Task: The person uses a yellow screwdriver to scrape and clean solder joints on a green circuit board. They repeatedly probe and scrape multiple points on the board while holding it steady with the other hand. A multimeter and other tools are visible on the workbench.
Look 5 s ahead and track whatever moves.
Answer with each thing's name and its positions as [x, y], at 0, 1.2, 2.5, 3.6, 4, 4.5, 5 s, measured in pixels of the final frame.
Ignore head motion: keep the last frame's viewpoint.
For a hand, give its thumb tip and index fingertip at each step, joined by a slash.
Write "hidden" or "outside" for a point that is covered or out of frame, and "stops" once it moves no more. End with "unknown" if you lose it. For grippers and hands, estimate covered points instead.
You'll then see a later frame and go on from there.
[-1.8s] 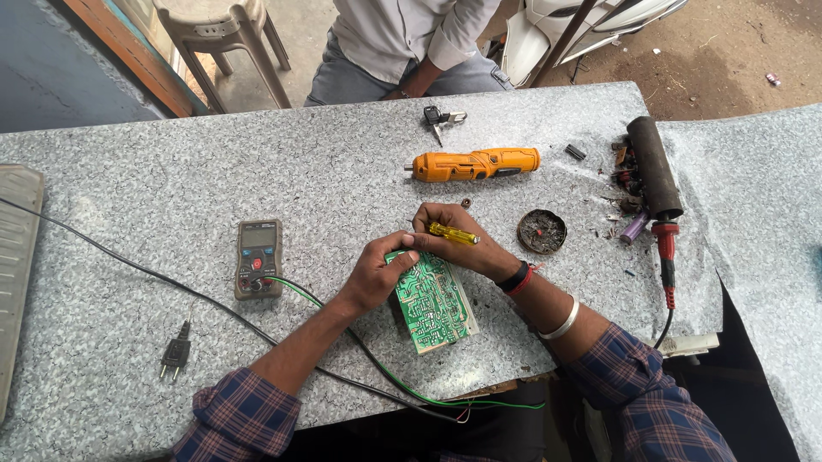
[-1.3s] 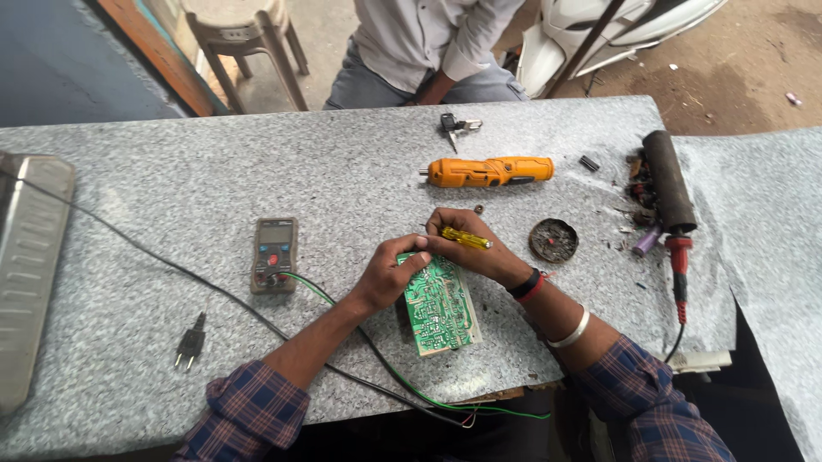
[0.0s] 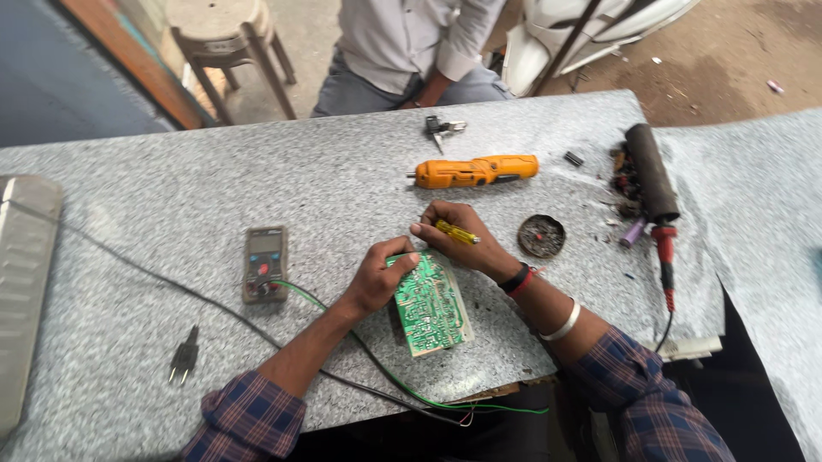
right hand: [414, 228]/[428, 234] [423, 227]/[434, 238] [431, 212]/[436, 237] [425, 218]/[441, 241] stops

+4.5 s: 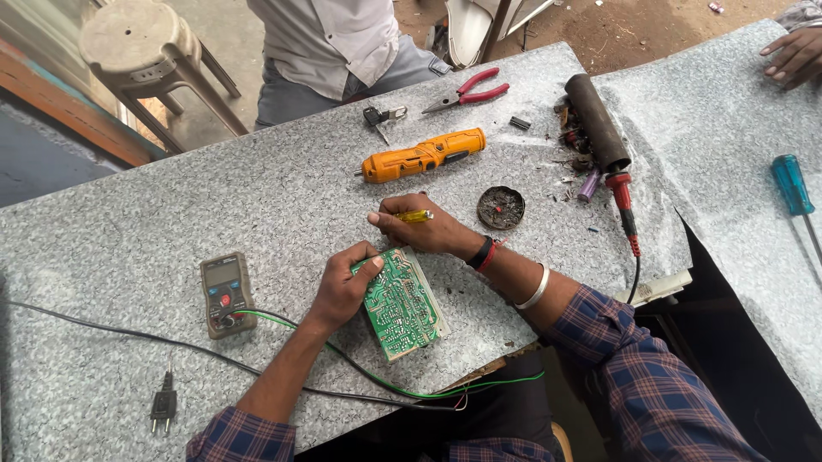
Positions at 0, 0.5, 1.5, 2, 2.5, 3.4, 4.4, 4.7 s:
yellow screwdriver: [406, 217] [408, 214] [407, 214] [429, 203] [540, 257] [418, 211] [414, 221] [412, 225]
left hand: [379, 261]/[376, 272] [380, 262]/[380, 269] [380, 260]/[384, 268] [380, 261]/[386, 262] [382, 259]/[394, 255] [378, 258]/[372, 272] stops
right hand: [370, 216]/[393, 234] [372, 212]/[391, 232] [375, 212]/[394, 231] [399, 183]/[408, 195] [520, 254]/[506, 227] [386, 223]/[393, 234] [379, 234]/[388, 241] [378, 239]/[389, 244]

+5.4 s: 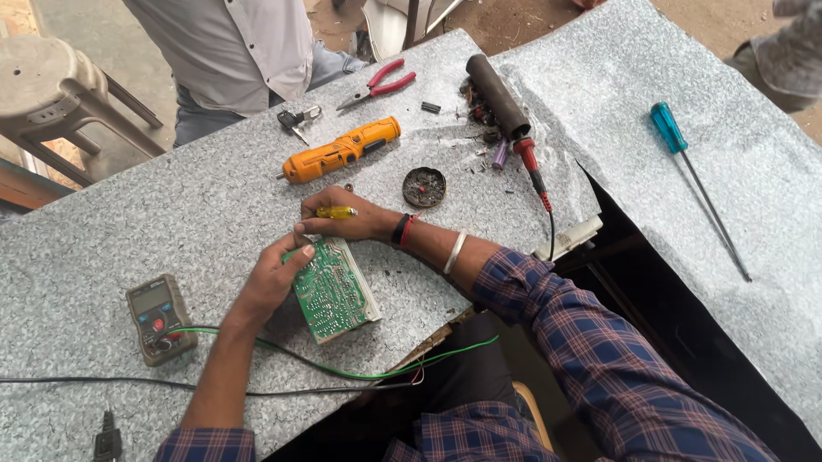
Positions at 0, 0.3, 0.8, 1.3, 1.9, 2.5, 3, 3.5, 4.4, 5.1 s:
green circuit board: [330, 287] [335, 292] [338, 295] [321, 270] [318, 261] [318, 267] stops
yellow screwdriver: [330, 213] [336, 217] [335, 215] [314, 195] [311, 187] [313, 190] stops
left hand: [313, 247]/[324, 240] [326, 251]/[335, 238] [340, 258]/[350, 244] [322, 230]/[333, 226] [317, 215]/[322, 214] [318, 219]/[322, 224] [316, 221]/[320, 230] [314, 227]/[320, 231] stops
right hand: [300, 230]/[310, 235] [309, 238]/[315, 241] [304, 246]/[327, 248] [288, 221]/[316, 222] [277, 202]/[304, 210] [272, 204]/[298, 218] [272, 203]/[302, 215] [279, 202]/[303, 214] [279, 209]/[304, 214] [281, 216]/[308, 225]

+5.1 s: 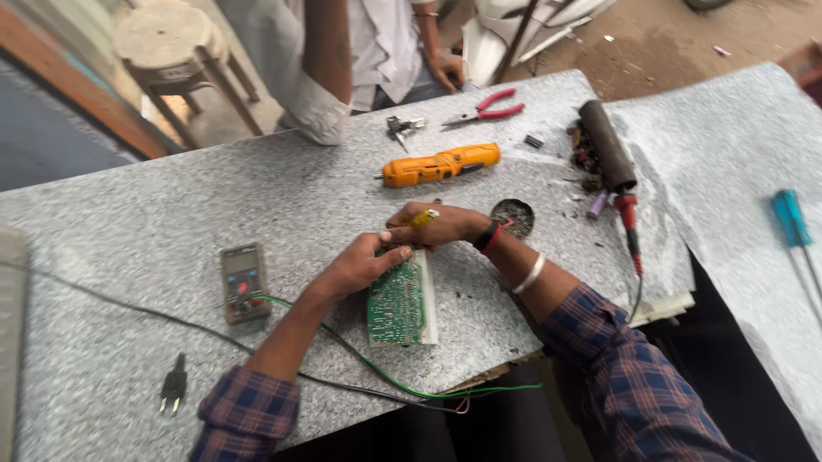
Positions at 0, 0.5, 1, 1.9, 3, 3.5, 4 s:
green circuit board: [399, 296] [402, 306] [397, 309] [397, 311] [410, 315] [407, 311] [420, 318]
yellow screwdriver: [420, 219] [429, 220] [423, 221] [422, 224] [421, 236] [422, 231] [436, 235]
left hand: [409, 252]/[407, 256] [414, 260]/[414, 256] [408, 259]/[399, 267] [409, 261]/[404, 257] [408, 257]/[400, 267] stops
right hand: [384, 235]/[403, 248] [385, 240]/[403, 258] [376, 241]/[391, 261] [378, 245]/[391, 262] [397, 278]/[411, 263] [400, 273]/[418, 254] [412, 280]/[429, 254]

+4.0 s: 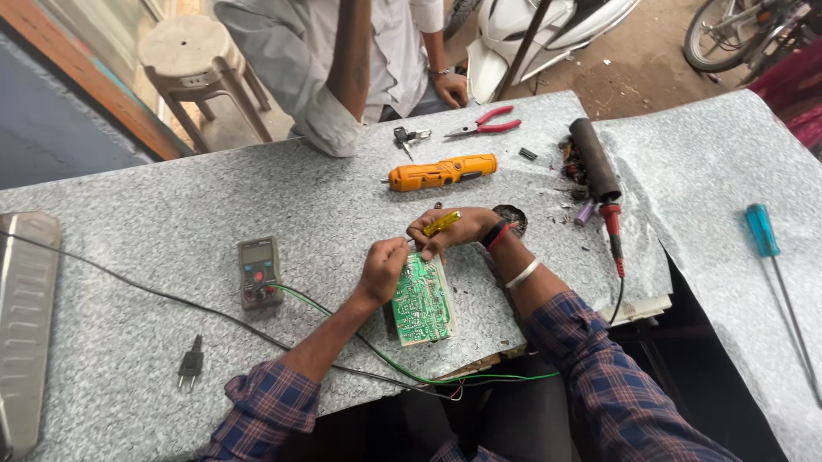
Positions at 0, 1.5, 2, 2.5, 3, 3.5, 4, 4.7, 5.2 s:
green circuit board: [421, 298] [445, 299] [442, 292] [418, 295] [412, 304] [415, 321] [421, 329] [422, 324] [409, 301]
yellow screwdriver: [437, 227] [460, 224] [457, 222] [434, 223] [429, 244] [461, 252] [475, 255] [471, 255] [457, 229]
left hand: [409, 242]/[405, 260] [423, 249]/[419, 251] [425, 284]/[420, 264] [408, 274]/[398, 261] [397, 274]/[391, 265] [401, 288]/[396, 279] [411, 298]/[404, 285] [412, 292]/[407, 282] [401, 274]/[396, 265]
right hand: [415, 264]/[431, 243] [430, 260]/[447, 242] [414, 250]/[439, 232] [396, 248]/[419, 229] [383, 255]/[403, 245] [448, 207]/[373, 223] [421, 244]/[391, 233] [422, 247]/[409, 250] [429, 222]/[425, 219]

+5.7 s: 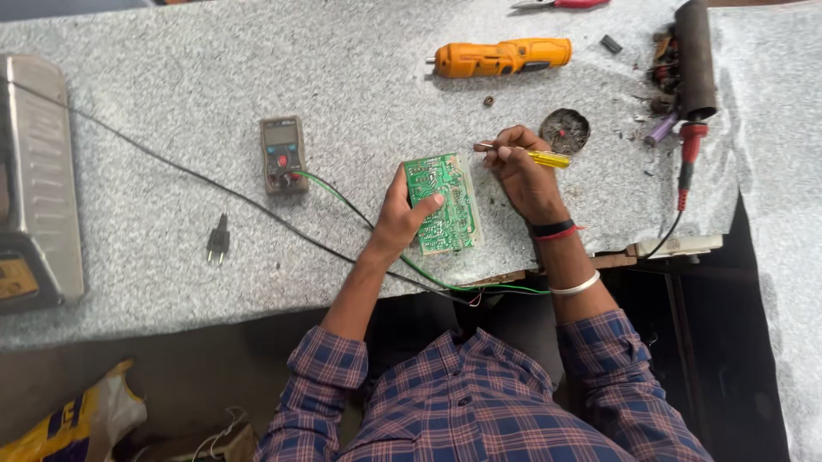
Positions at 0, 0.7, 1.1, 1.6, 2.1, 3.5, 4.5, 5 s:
yellow screwdriver: [534, 157] [538, 165] [536, 161] [523, 170] [517, 168] [510, 177] stops
right hand: [501, 141]/[495, 137] [506, 152]/[494, 172] [505, 146]/[494, 167] [490, 173]/[486, 171] [492, 176]/[493, 173] [480, 191]/[476, 184] [491, 182]/[485, 177] [489, 184]/[489, 176]

